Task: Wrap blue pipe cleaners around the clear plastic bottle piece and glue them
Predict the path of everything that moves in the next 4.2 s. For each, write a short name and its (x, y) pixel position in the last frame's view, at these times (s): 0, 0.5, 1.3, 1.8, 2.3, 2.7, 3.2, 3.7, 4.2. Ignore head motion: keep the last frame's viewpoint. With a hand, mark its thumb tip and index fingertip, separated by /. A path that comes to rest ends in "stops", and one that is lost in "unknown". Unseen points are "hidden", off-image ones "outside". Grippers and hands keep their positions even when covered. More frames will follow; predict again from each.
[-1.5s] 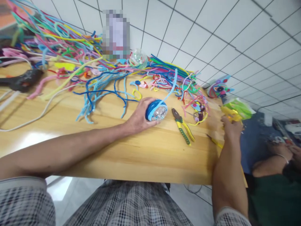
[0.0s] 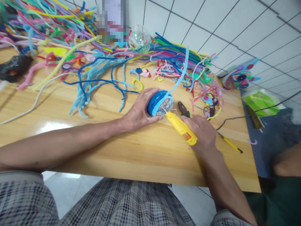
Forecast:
right hand: (183, 128)/(181, 115) (183, 129)/(181, 114) (180, 126)/(177, 114) (181, 128)/(179, 113) (181, 132)/(178, 113) (181, 126)/(178, 112) (179, 128)/(177, 113) (179, 127)/(177, 113) (177, 127)/(175, 113)

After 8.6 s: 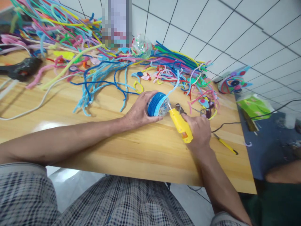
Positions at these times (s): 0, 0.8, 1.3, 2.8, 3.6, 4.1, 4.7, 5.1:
right hand: (182, 127)/(179, 113) (178, 127)/(175, 115) (178, 126)/(176, 115) (178, 128)/(176, 116) (179, 125)/(176, 115) (180, 124)/(177, 115) (179, 125)/(175, 117) (179, 125)/(175, 118)

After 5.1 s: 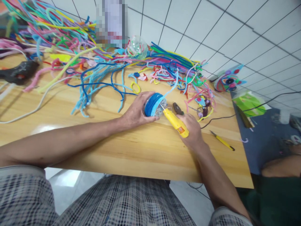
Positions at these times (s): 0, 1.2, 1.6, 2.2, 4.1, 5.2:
yellow hot glue gun: (176, 122) (180, 121) (257, 105) hidden (233, 116) (236, 116)
right hand: (176, 123)/(172, 117) (180, 122)/(177, 114) (243, 106)/(242, 105) unknown

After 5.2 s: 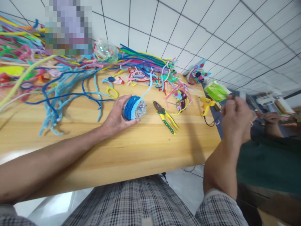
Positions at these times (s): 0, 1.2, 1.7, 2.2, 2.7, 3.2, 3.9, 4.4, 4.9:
yellow utility knife: hidden (155, 111) (154, 114) (155, 116) (169, 107) (168, 109) (152, 119) stops
left hand: (138, 119)/(132, 97) (140, 120)/(134, 96) (140, 120)/(134, 96) (140, 121)/(135, 96) (140, 120)/(134, 96) (140, 122)/(128, 92) (139, 122)/(134, 117) stops
right hand: (230, 101)/(223, 94) (151, 112)/(150, 113) (148, 114)/(148, 116) (148, 117)/(147, 118) (163, 106)/(163, 107) (162, 109)/(159, 109) (150, 123)/(143, 122) (150, 124)/(143, 123) (151, 121)/(145, 120)

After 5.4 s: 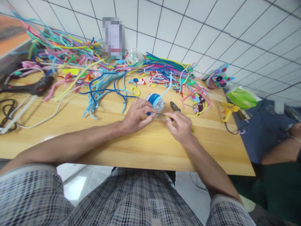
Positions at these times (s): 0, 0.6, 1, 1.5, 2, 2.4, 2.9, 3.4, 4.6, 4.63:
yellow utility knife: (168, 117) (168, 118) (169, 118) (166, 121) (167, 119) (178, 112) (179, 110) (177, 110) (205, 122) (206, 123)
left hand: (154, 113)/(156, 113) (156, 115)/(155, 114) (157, 115)/(156, 113) (152, 114)/(152, 116) (151, 113)/(153, 115) (156, 114)/(153, 117) (143, 83)/(135, 89) (143, 90)/(138, 85) (154, 119)/(153, 95) (154, 119)/(153, 95)
right hand: (167, 118)/(161, 116) (165, 118)/(160, 116) (167, 117)/(162, 116) (163, 119)/(159, 117) (165, 118)/(161, 117) (176, 111)/(172, 110) (176, 109)/(173, 108) (175, 110)/(171, 110) (203, 122)/(199, 119) (202, 123)/(198, 119)

